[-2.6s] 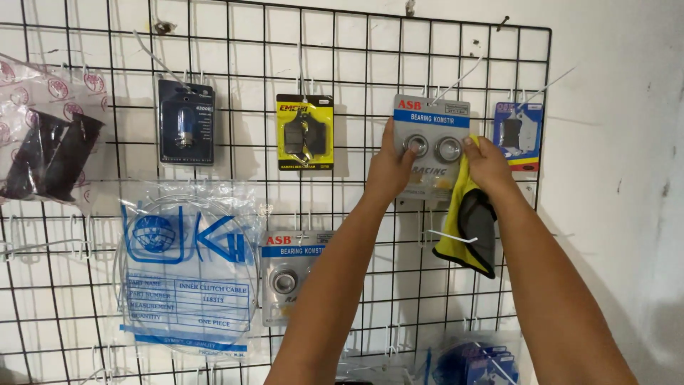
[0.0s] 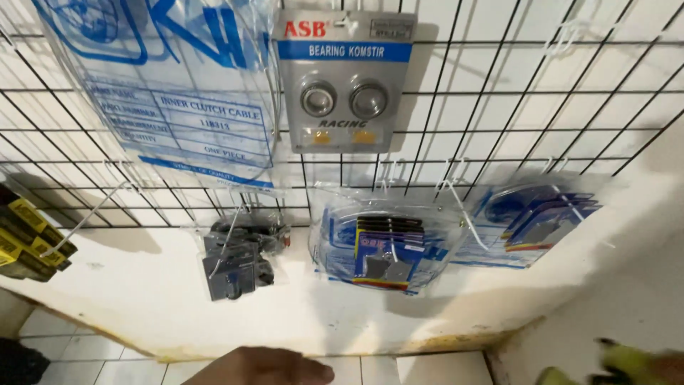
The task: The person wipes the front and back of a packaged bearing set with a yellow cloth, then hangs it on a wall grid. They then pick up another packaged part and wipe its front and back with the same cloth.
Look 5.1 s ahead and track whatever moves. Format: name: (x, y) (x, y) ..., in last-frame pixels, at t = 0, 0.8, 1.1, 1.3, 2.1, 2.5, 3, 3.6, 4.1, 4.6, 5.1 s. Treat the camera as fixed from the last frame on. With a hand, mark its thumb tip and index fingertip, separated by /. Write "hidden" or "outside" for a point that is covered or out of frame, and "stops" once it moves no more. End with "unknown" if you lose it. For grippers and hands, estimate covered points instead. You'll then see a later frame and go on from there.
yellow cloth with black trim: (625, 366) (399, 327) (425, 324) (428, 327) outside outside outside outside outside outside outside
blue OSK brake pad package: (385, 262) (386, 262) (397, 272) (389, 271) (297, 352) (229, 383) (128, 377) outside outside outside (20, 372)
left hand: outside/(329, 374) (361, 301)/(364, 274) (370, 304)/(377, 283) (375, 310)/(374, 279) (319, 376)/(345, 335) outside/(280, 353) outside/(208, 358) outside/(132, 377) outside/(47, 375) outside (109, 376)/outside
right hand: (603, 376)/(592, 349) (420, 308)/(431, 284) (433, 317)/(440, 293) (429, 319)/(437, 298) outside outside outside outside outside outside outside

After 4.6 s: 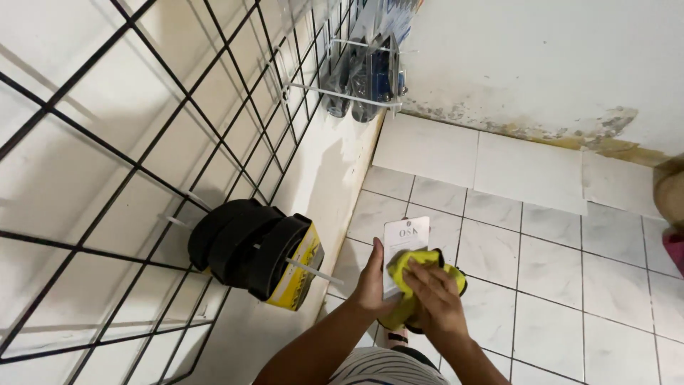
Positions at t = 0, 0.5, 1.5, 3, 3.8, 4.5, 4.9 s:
yellow cloth with black trim: (422, 280) (419, 227) (397, 221) (409, 235) (400, 221) stops
blue OSK brake pad package: (404, 251) (395, 226) (390, 218) (380, 209) (382, 237) (380, 231) (374, 229)
left hand: (393, 278)/(393, 235) (378, 225)/(401, 220) (371, 212)/(395, 193) (366, 201)/(388, 180) (400, 259)/(392, 213) (382, 259)/(387, 213) (376, 244)/(386, 204)
right hand: (411, 293)/(406, 274) (405, 262)/(394, 243) (393, 236)/(380, 214) (402, 257)/(386, 238) (392, 232)/(377, 207) (391, 223)/(375, 200) (387, 227)/(372, 204)

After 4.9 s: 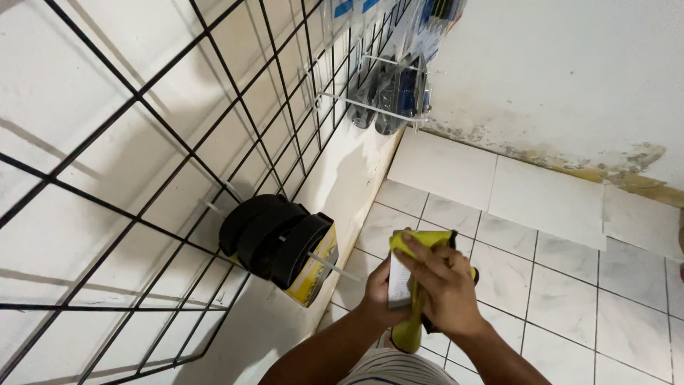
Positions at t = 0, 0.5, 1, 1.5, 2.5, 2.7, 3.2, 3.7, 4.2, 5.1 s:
yellow cloth with black trim: (425, 267) (436, 273) (432, 277) (436, 275) (432, 288) (428, 276) (431, 271) (429, 273) (427, 290) (438, 279)
blue OSK brake pad package: (401, 276) (408, 268) (401, 260) (400, 253) (398, 247) (413, 246) (406, 276) (410, 248) (416, 249) (417, 252)
left hand: (402, 293)/(413, 249) (394, 279)/(410, 243) (382, 261)/(402, 234) (379, 242)/(402, 222) (419, 275)/(405, 232) (424, 273)/(413, 228) (409, 286)/(422, 250) (397, 258)/(415, 243) (393, 240)/(425, 229) (423, 285)/(407, 242)
right hand: (414, 275)/(399, 251) (434, 273)/(418, 242) (435, 278)/(416, 255) (437, 285)/(422, 263) (432, 301)/(416, 279) (421, 303)/(401, 283) (417, 278)/(403, 250) (411, 286)/(401, 262) (417, 308)/(401, 292) (426, 303)/(410, 287)

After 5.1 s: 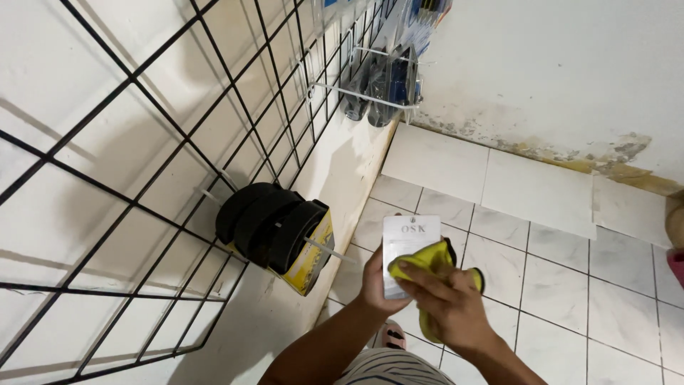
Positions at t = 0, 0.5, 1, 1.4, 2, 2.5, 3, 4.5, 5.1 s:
yellow cloth with black trim: (430, 273) (410, 280) (423, 277) (418, 282) (414, 297) (432, 287) (426, 282) (426, 269) (420, 288)
blue OSK brake pad package: (409, 246) (398, 241) (401, 261) (397, 252) (403, 257) (414, 242) (403, 237) (413, 243) (408, 246)
left hand: (415, 279)/(399, 236) (382, 241)/(407, 230) (406, 280)/(397, 241) (386, 261)/(398, 238) (398, 273)/(395, 239) (423, 263)/(393, 220) (372, 224)/(420, 211) (386, 227)/(433, 230) (386, 235)/(412, 236)
right hand: (418, 297)/(402, 281) (403, 306)/(386, 287) (427, 267)/(413, 234) (424, 276)/(410, 251) (427, 269)/(433, 236) (434, 278)/(441, 255) (422, 305)/(408, 283) (436, 283)/(418, 272) (418, 270)/(416, 246)

